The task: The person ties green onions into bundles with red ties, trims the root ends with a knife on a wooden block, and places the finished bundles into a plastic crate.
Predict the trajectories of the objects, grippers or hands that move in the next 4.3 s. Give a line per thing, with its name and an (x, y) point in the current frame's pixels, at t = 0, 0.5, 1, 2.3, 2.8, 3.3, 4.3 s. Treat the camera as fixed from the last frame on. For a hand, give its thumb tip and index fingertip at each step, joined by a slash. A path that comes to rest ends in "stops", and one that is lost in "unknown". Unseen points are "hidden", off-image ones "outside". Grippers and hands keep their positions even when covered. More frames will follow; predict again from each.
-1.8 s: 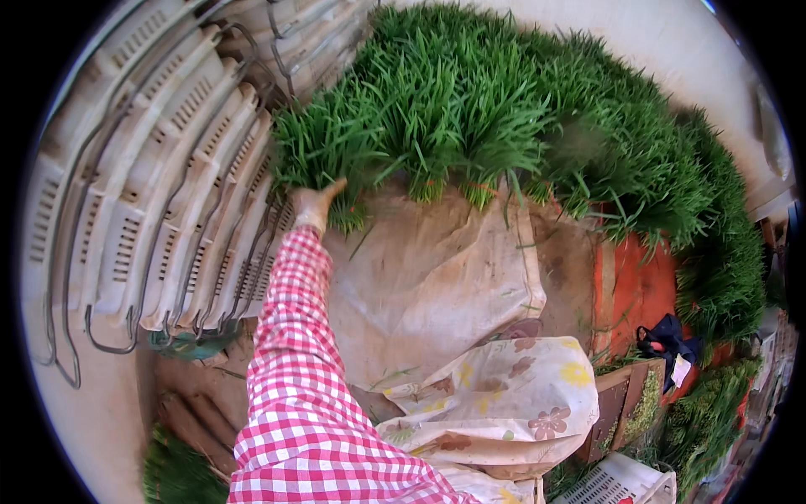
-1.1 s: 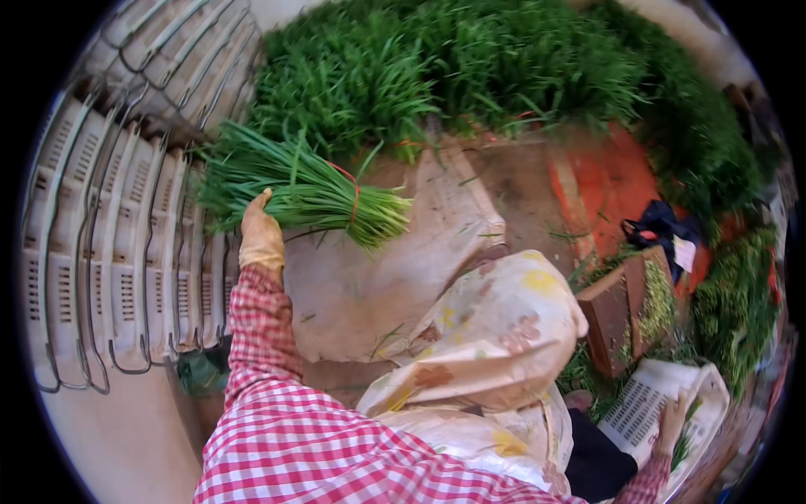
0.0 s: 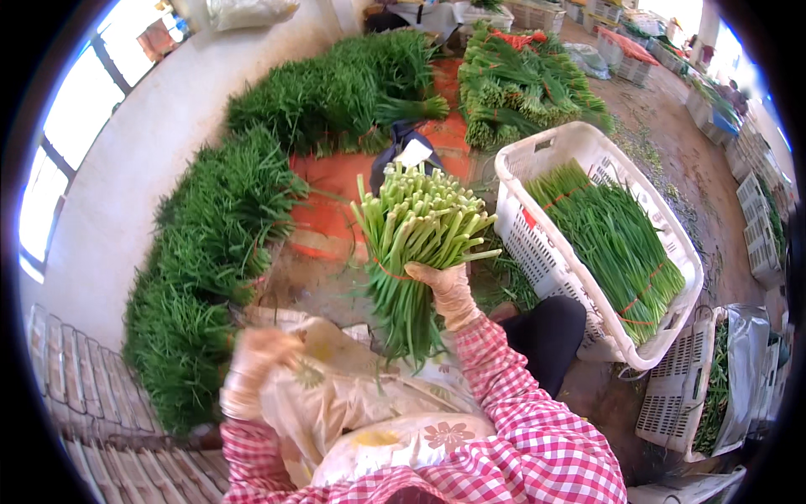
green onion bundle with red tie: (413, 258) (391, 308) (382, 319) (346, 390) (352, 359) (325, 381) (313, 388)
left hand: (301, 354)/(300, 327) (331, 374)/(306, 248) (393, 346)/(338, 266) (242, 430)/(244, 423) (340, 395)/(338, 376) (310, 404)/(310, 386) (315, 414)/(307, 392)
right hand: (411, 266)/(419, 227) (396, 337)/(386, 285) (392, 378)/(365, 326) (373, 343)/(357, 329) (391, 233)/(380, 211) (393, 394)/(397, 377) (352, 323)/(356, 334)

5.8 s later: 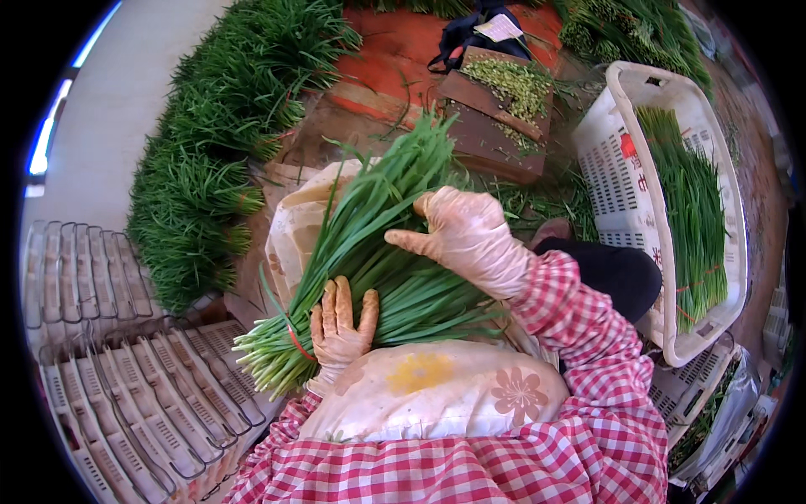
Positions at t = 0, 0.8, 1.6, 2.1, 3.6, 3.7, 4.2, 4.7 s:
green onion bundle with red tie: (365, 277) (367, 281) (346, 271) (336, 277) (345, 278) (343, 277) (337, 299) (323, 283)
left hand: (359, 307)/(367, 291) (352, 323)/(358, 303) (325, 324)/(323, 310) (325, 334)/(319, 321) (328, 333)/(327, 322) (329, 332)/(328, 321) (327, 335)/(325, 323) (322, 339)/(304, 327)
right hand: (404, 234)/(425, 209) (347, 169)/(353, 162) (416, 314)/(445, 315) (406, 232)/(441, 201) (327, 100)/(363, 114) (310, 133)/(343, 138) (291, 241)/(352, 280) (545, 111)/(516, 110)

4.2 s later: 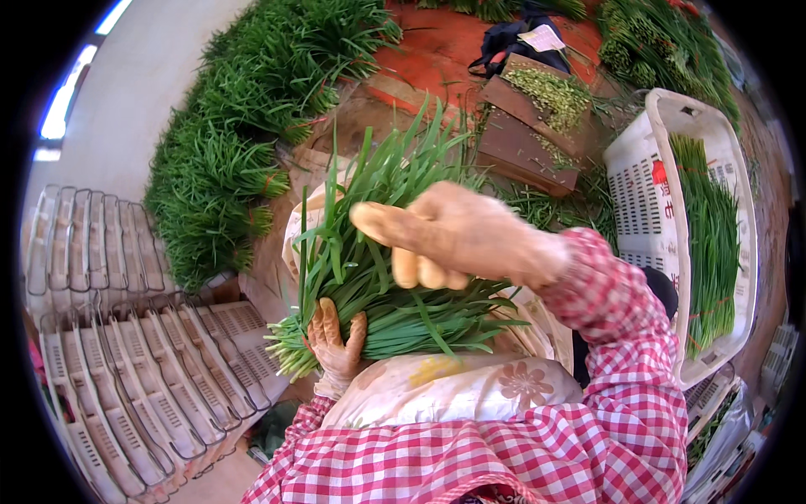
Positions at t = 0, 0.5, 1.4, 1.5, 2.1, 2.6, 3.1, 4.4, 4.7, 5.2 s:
green onion bundle with red tie: (371, 290) (359, 272) (348, 275) (351, 273) (355, 266) (361, 272) (361, 281) (369, 285) (368, 275) (368, 272)
left hand: (356, 325)/(357, 313) (350, 329)/(336, 315) (334, 324)/(308, 298) (338, 324)/(309, 297) (348, 330)/(332, 312) (359, 334)/(336, 311) (356, 335)/(336, 313) (360, 336)/(344, 312) stops
right hand: (362, 230)/(414, 277) (623, 144)/(592, 135) (466, 176)/(460, 193) (459, 183)/(451, 195) (449, 165)/(441, 189) (484, 140)/(486, 184) (453, 134)/(425, 125) (375, 124)/(376, 128) (494, 62)/(485, 48) (422, 115)/(411, 140)

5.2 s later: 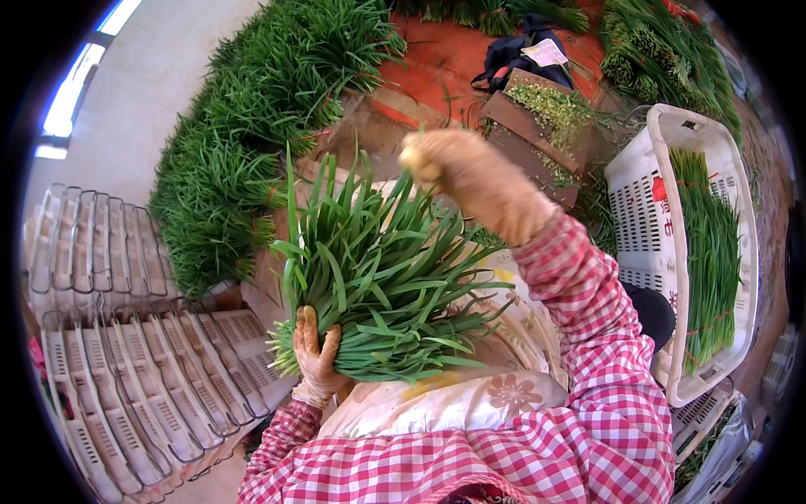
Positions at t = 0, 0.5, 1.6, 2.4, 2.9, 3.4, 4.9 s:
green onion bundle with red tie: (363, 290) (365, 289) (370, 285) (251, 206) (401, 238) (487, 225) (482, 251)
left hand: (357, 351)/(338, 326) (355, 349)/(336, 316) (372, 342)/(346, 308) (220, 243)/(215, 211) (384, 125)/(409, 141) (314, 194)/(346, 159) (508, 310)/(463, 182)
right hand: (410, 141)/(401, 165) (403, 151)/(394, 168) (420, 334)/(456, 354) (547, 222)/(540, 201) (417, 260)/(354, 264) (468, 274)/(488, 199) (477, 286)/(488, 275)

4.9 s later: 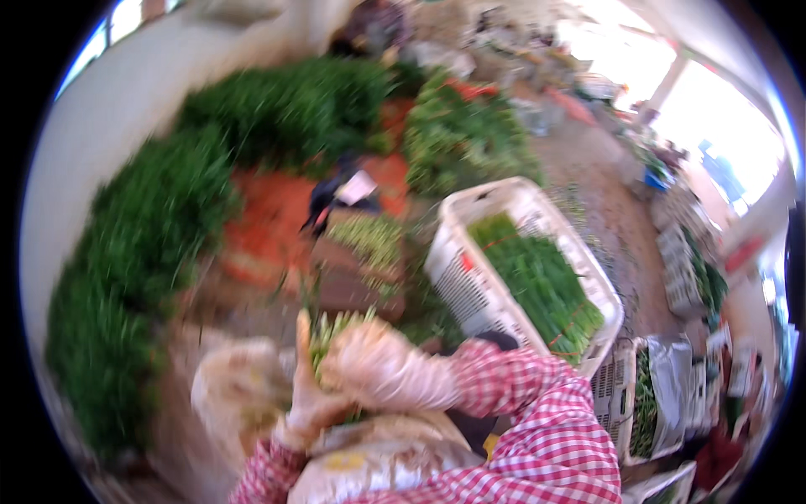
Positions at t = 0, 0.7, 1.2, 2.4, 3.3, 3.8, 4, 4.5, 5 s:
green onion bundle with red tie: (334, 359) (327, 354) (346, 374) (304, 338) (306, 310) (302, 314) (302, 313) (305, 313) (332, 307)
cleaver with wooden handle: (351, 266) (351, 266) (351, 266) (351, 266) (368, 238) (384, 277) (381, 283) (373, 285) (344, 252)
left hand: (368, 392)/(307, 318) (334, 363)/(274, 297) (367, 425)/(310, 327) (306, 300)/(296, 282) (359, 311)/(335, 285) (354, 307)/(339, 291) (353, 307)/(338, 291) (356, 308)/(337, 291) (346, 305)/(329, 281)
right hand: (339, 382)/(344, 373) (421, 360)/(435, 291) (344, 414)/(338, 340) (371, 343)/(374, 330) (382, 265)/(385, 249) (406, 303)/(413, 302) (405, 309)/(412, 308) (393, 308)/(399, 309) (361, 270)/(362, 267)

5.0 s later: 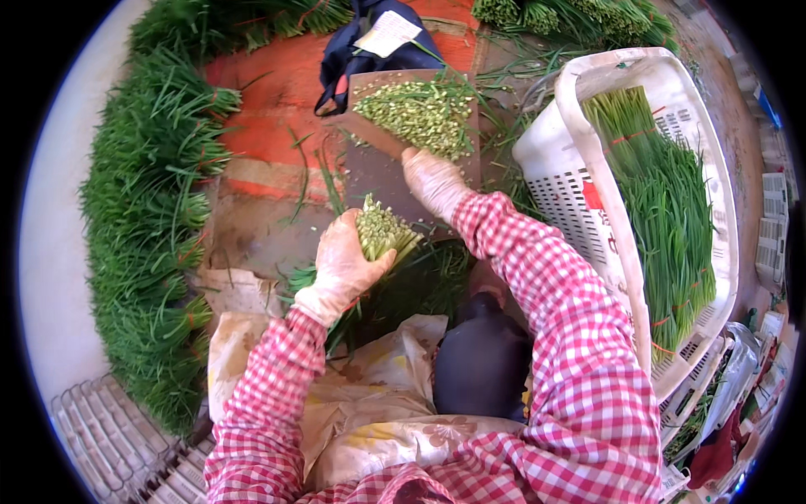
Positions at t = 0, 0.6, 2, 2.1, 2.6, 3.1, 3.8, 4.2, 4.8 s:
green onion bundle with red tie: (365, 258) (251, 380) (603, 209) (609, 216) hidden hidden hidden hidden hidden
cleaver with wooden handle: (384, 141) (403, 166) stops
left hand: (388, 250)/(357, 211) (117, 459)/(81, 350) (222, 329)/(206, 306) (225, 327)/(210, 304) (201, 395)/(185, 385) (320, 449)/(316, 448) (340, 365)/(344, 365) (263, 302)/(267, 303) (199, 127)/(170, 146)
right hand: (416, 165)/(417, 160) (305, 461)/(153, 329) (552, 182)/(583, 155) (558, 183)/(592, 151) (612, 117)/(603, 113) (630, 125)/(627, 115) (639, 213)/(656, 186) (625, 202)/(645, 216) (636, 225)/(644, 236)

